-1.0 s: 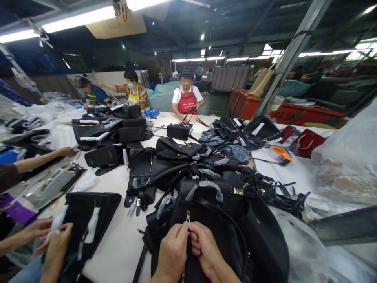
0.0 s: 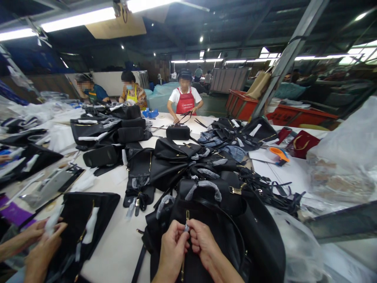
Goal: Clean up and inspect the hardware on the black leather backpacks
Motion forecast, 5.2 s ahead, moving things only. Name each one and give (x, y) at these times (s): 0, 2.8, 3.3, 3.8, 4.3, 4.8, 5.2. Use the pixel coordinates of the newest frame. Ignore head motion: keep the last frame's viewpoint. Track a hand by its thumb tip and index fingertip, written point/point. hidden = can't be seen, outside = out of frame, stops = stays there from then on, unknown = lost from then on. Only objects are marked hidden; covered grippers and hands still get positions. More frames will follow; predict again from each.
black leather backpack with gold buckle: (196, 237) (181, 254) (184, 259) (158, 273) outside outside (171, 279)
left hand: (189, 231)/(188, 234) (167, 211)/(167, 215) outside (220, 264)/(220, 262) (115, 280)/(124, 278) outside (150, 254)/(152, 260)

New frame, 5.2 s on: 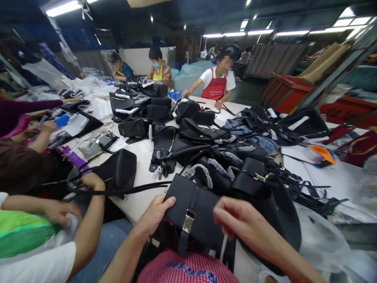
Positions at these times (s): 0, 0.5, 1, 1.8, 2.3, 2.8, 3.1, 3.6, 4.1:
black leather backpack with gold buckle: (193, 219) (197, 209) (201, 212) (198, 210) (200, 211) (202, 213) (203, 212) (201, 213) (200, 213)
left hand: (178, 198)/(177, 204) (185, 190)/(180, 200) (186, 196)/(182, 202) (190, 217)/(194, 216) (203, 229)/(204, 226) (205, 217)/(201, 221) (202, 219)/(204, 221) (204, 240)/(194, 240) (203, 241)/(196, 240)
right hand: (212, 209)/(216, 222) (210, 228)/(202, 236) (214, 215)/(203, 210) (210, 212)/(200, 215) (209, 217)/(201, 223) (212, 222)/(204, 224) (209, 221)/(203, 226) (208, 227)/(206, 233) (209, 227)/(211, 230)

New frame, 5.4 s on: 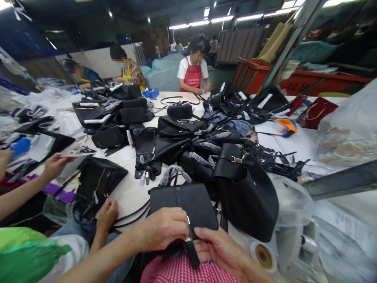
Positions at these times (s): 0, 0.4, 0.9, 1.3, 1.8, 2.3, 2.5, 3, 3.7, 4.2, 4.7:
black leather backpack with gold buckle: (183, 214) (185, 213) (174, 217) (175, 223) (170, 224) (170, 223) (168, 224) (168, 222) (171, 225) stops
left hand: (185, 234)/(185, 245) (183, 216)/(178, 228) (170, 225)/(172, 243) (179, 243)/(176, 232) (174, 257)/(178, 249) (174, 257)/(177, 247) (179, 252)/(178, 242) (175, 252)/(175, 236) (178, 259)/(180, 246) (176, 259)/(178, 245) (176, 268)/(179, 258)
right hand: (193, 230)/(190, 232) (192, 226)/(187, 228) (180, 225)/(174, 241) unknown

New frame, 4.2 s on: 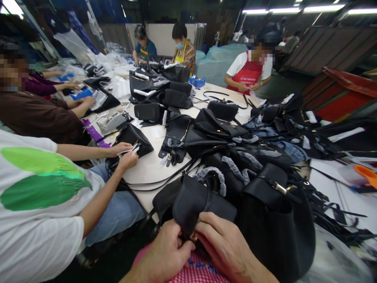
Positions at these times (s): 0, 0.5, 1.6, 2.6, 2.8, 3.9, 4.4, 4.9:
black leather backpack with gold buckle: (194, 212) (196, 215) (198, 219) (203, 222) (203, 221) (208, 217) (215, 211) (217, 208)
left hand: (190, 244)/(194, 233) (190, 252)/(195, 246) (192, 225)/(196, 256) (190, 230)/(189, 243) (189, 226)/(189, 240) (200, 219)/(200, 244) (217, 182)/(211, 194) (225, 172)/(220, 179)
right hand: (199, 235)/(194, 235) (190, 246)/(198, 254) (205, 245)/(206, 253) (212, 245)/(209, 256) (216, 251)/(199, 259) unknown

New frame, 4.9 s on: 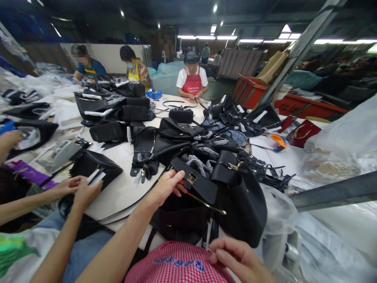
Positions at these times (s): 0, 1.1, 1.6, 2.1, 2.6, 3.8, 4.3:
black leather backpack with gold buckle: (187, 206) (181, 211) (180, 210) (179, 207) (179, 208) (181, 207) (187, 203)
left hand: (186, 172)/(185, 179) outside/(129, 273) (162, 223)/(164, 217) (166, 217)/(166, 217) (166, 214)/(166, 221) (169, 247)/(179, 223) (187, 219)/(195, 206)
right hand: (210, 247)/(207, 253) (173, 216)/(171, 203) (175, 205)/(174, 208) (175, 203)/(176, 207) (176, 202)/(176, 204) (171, 198)/(179, 200) (222, 209)/(218, 216)

